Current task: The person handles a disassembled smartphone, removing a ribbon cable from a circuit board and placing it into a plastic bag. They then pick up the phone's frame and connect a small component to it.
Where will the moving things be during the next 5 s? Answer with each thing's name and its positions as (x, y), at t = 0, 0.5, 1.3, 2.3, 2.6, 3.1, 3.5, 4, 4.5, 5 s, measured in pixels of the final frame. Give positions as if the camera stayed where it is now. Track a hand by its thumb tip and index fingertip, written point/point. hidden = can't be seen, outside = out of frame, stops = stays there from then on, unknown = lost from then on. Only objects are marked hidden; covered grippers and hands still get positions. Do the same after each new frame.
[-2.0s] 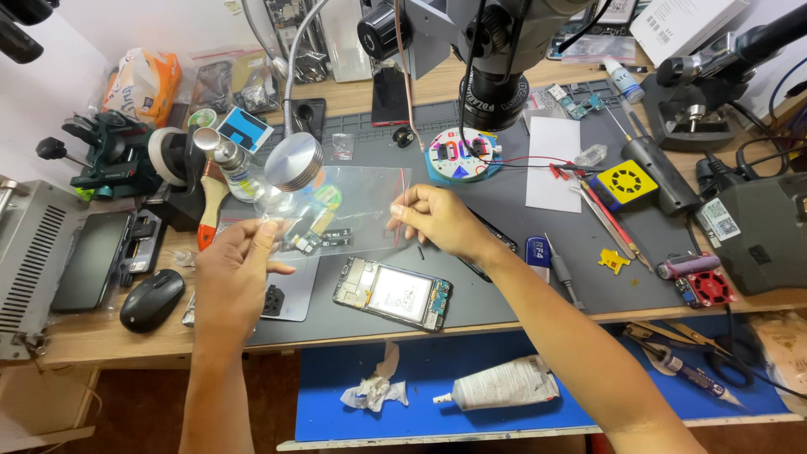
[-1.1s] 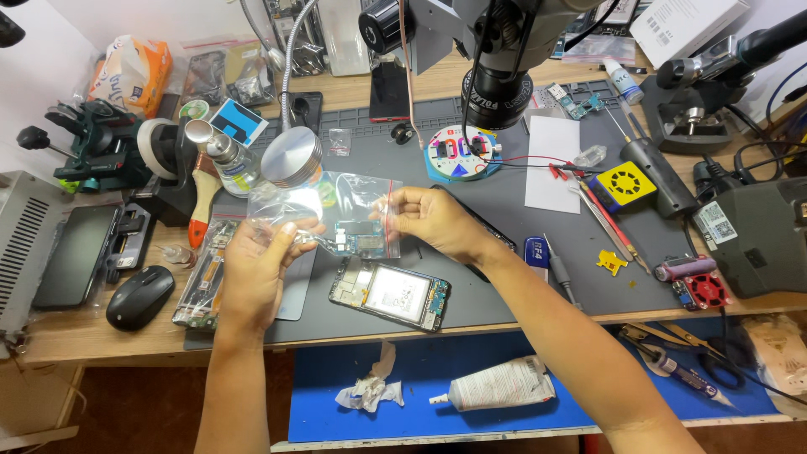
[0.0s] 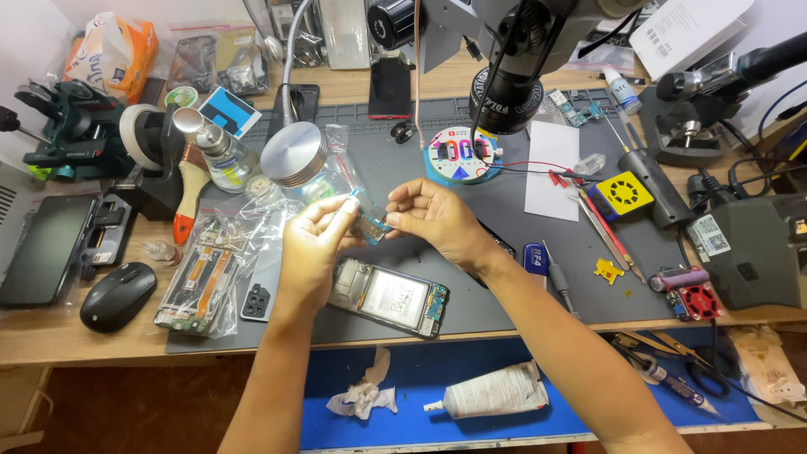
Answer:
blue phone circuit board: (364, 221) (342, 183) (364, 204) (360, 206) (364, 208) (361, 200) (359, 202) (358, 203) (360, 204) (365, 207)
small SIM card tray: hidden hidden (397, 197) (391, 206) (393, 209) (389, 195) (383, 196) (379, 199) (382, 200) (388, 209)
left hand: (355, 207)/(353, 200) (348, 183)/(333, 154) (375, 211)/(369, 194) (374, 213)/(370, 196) (376, 214)/(372, 197) (368, 205)/(362, 186) (366, 205)/(362, 188) (365, 204)/(361, 186) (364, 206)/(359, 186) (372, 214)/(370, 194)
right hand: (391, 219)/(390, 198) (380, 239)/(387, 231) (411, 184)/(411, 185) (399, 197)/(402, 195) (396, 201)/(398, 199) (404, 193)/(397, 185) (398, 201)/(387, 190) (391, 206)/(384, 196) (394, 202)/(386, 194) (398, 208)/(396, 207)

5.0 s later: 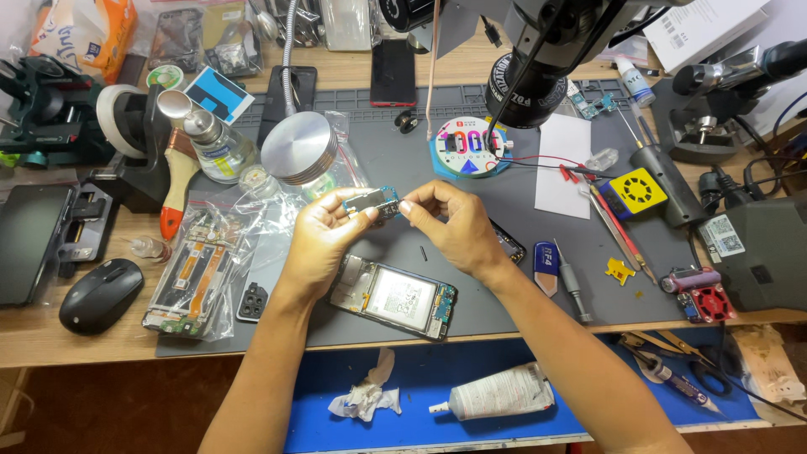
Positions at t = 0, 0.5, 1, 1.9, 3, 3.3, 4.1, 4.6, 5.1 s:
blue phone circuit board: (371, 204) (370, 213) (362, 212) (375, 214) (373, 208) (372, 210) (373, 228) (374, 230) (370, 237)
small SIM card tray: (396, 207) (395, 210) (395, 209) (395, 207) (398, 208) (396, 213) (483, 204) (467, 211) (452, 218)
black phone mid-frame: (503, 241) (503, 241) (503, 241) (503, 241) (503, 241) (503, 241) (503, 241) (461, 234) (425, 234)
left hand: (379, 212)/(375, 189) (390, 219)/(387, 200) (377, 211)/(373, 205) (380, 211)/(375, 213) (380, 207)/(374, 190) (373, 204)/(371, 191) (384, 216)/(375, 210) (374, 212)/(372, 207) (382, 215)/(384, 198)
right hand: (407, 206)/(404, 205) (406, 209)/(403, 213) (416, 197)/(409, 201) (402, 212)/(401, 204) (408, 204)/(407, 206) (407, 213)/(404, 216) (502, 206)/(507, 200) (477, 275)/(495, 224) (466, 243)/(457, 215)

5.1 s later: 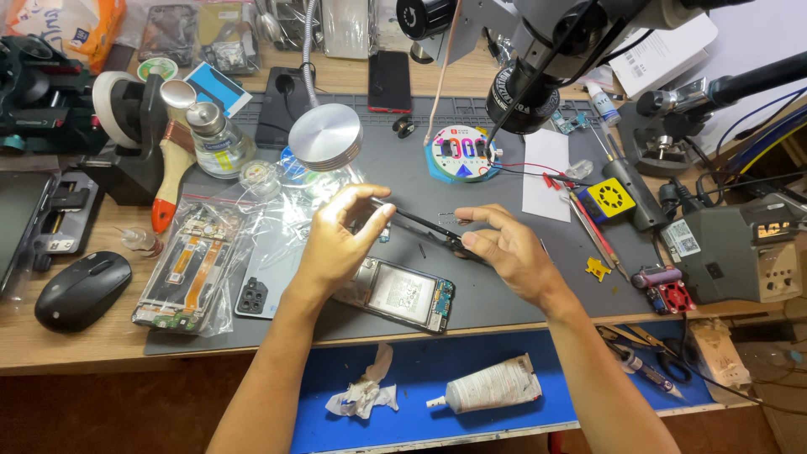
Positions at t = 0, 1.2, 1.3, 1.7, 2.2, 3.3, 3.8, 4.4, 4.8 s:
small SIM card tray: (453, 216) (400, 214) (401, 213) (393, 206) (388, 191) hidden hidden (428, 206) (428, 206)
black phone mid-frame: (429, 230) (408, 203) (408, 200) (417, 187) (383, 155) (378, 164) (375, 168) (373, 166) (346, 164)
left hand: (389, 210)/(391, 194) (378, 206)/(373, 200) (378, 207)/(374, 201) (374, 204)/(381, 199) (374, 204)/(376, 198) (386, 215)/(379, 207) (386, 214)/(378, 207) (378, 211)/(371, 201) (358, 194)/(351, 185)
right hand: (467, 238)/(456, 214) (407, 213)/(420, 203) (408, 212)/(417, 205) (407, 210)/(406, 206) (391, 181)/(386, 173) (391, 178)/(384, 175) (390, 180)/(383, 176) (434, 226)/(432, 220) (429, 224)/(422, 222)

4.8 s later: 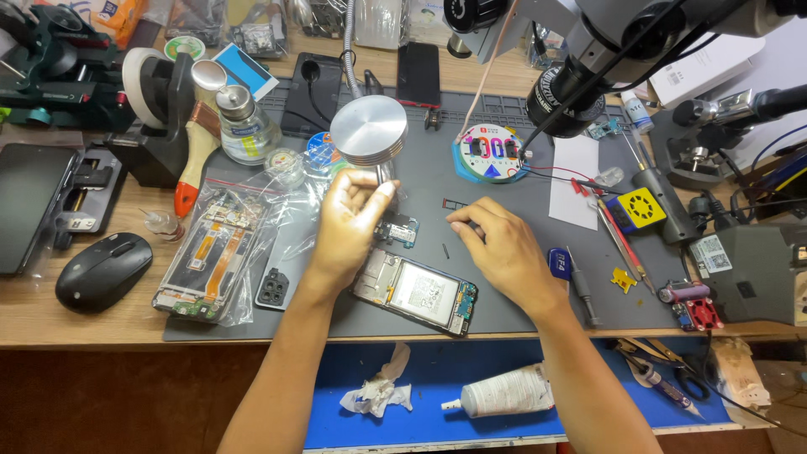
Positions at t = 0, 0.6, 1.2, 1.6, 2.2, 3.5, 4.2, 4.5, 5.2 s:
blue phone circuit board: (397, 231) (397, 231) (397, 231) (395, 229) (456, 239) hidden hidden (439, 242) (439, 242)
small SIM card tray: (454, 204) (454, 204) (454, 204) (454, 204) (454, 204) hidden hidden (400, 205) hidden
black phone mid-frame: (380, 158) (370, 164) (355, 163) (340, 157) (333, 157) (333, 139) (362, 161) (392, 167) (398, 174)
left hand: (389, 188)/(381, 179) (361, 169)/(360, 163) (340, 173)/(339, 166) (317, 179)/(323, 172) (317, 183)/(320, 173) (337, 189)/(332, 176) (365, 199)/(353, 181) (403, 218)/(389, 199) (407, 224)/(396, 201)
right hand: (458, 224)/(451, 221) (550, 214)/(539, 211) (536, 236)/(530, 229) (404, 244)/(411, 218) (482, 247)/(474, 243) (395, 213)/(399, 201) (397, 201)/(387, 189) (406, 197)/(398, 192) (404, 188)/(397, 184)

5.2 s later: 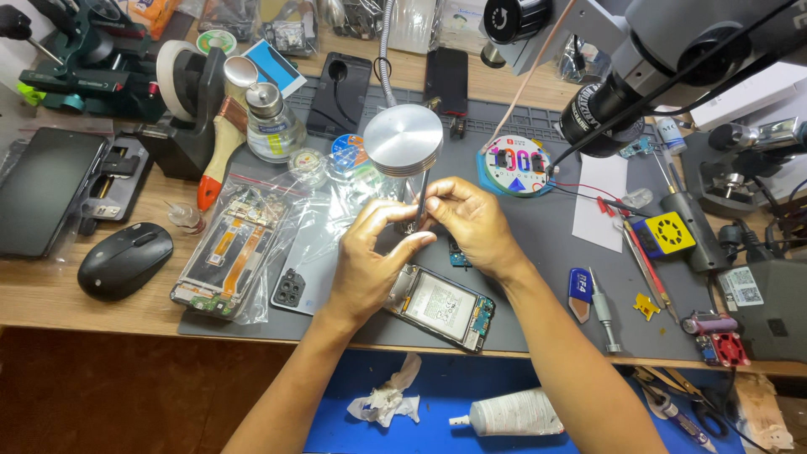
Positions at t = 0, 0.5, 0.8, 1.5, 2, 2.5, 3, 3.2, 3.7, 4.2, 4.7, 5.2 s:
black phone mid-frame: (425, 183) (421, 187) (425, 186) (427, 184) (435, 179) (445, 176) (449, 178) (451, 178) (432, 180) (440, 196) (432, 209) (430, 211)
left hand: (431, 235)/(420, 210) (425, 231)/(420, 206) (426, 232)/(421, 207) (423, 232)/(420, 209) (421, 233)/(418, 211) (423, 237)/(420, 213) (425, 238)/(424, 214) (423, 238)/(422, 213) (419, 235)/(416, 212) (394, 216)/(403, 204) (378, 211)/(390, 200) (377, 209)/(390, 202)
right hand: (428, 197)/(421, 192) (425, 198)/(420, 192) (427, 198)/(423, 192) (429, 196)/(425, 195) (445, 189)/(442, 184) (455, 180)/(450, 178) (455, 180)/(450, 179) (457, 180)/(452, 179) (483, 172)/(481, 151) (507, 168)/(518, 163) (475, 191)/(481, 184) (466, 199)/(467, 194)

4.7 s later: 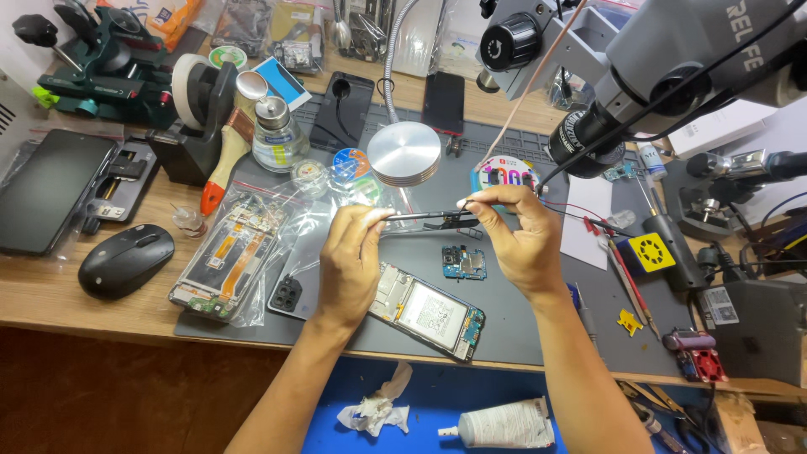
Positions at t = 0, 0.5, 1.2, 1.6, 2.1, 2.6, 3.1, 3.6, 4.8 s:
left hand: (377, 220)/(389, 210) (376, 218)/(389, 212) (384, 221)/(394, 214) (381, 221)/(390, 214) (386, 223)/(395, 218) (386, 223)/(395, 217) (398, 231)/(408, 223) (405, 240)/(416, 229) (394, 226)/(431, 200)
right hand: (469, 204)/(475, 198) (461, 212)/(462, 207) (461, 221)/(460, 214) (458, 228)/(456, 213) (463, 227)/(459, 214) (467, 224)/(465, 211) (518, 191)/(512, 188) (495, 190)/(490, 190) (480, 195)/(485, 188)

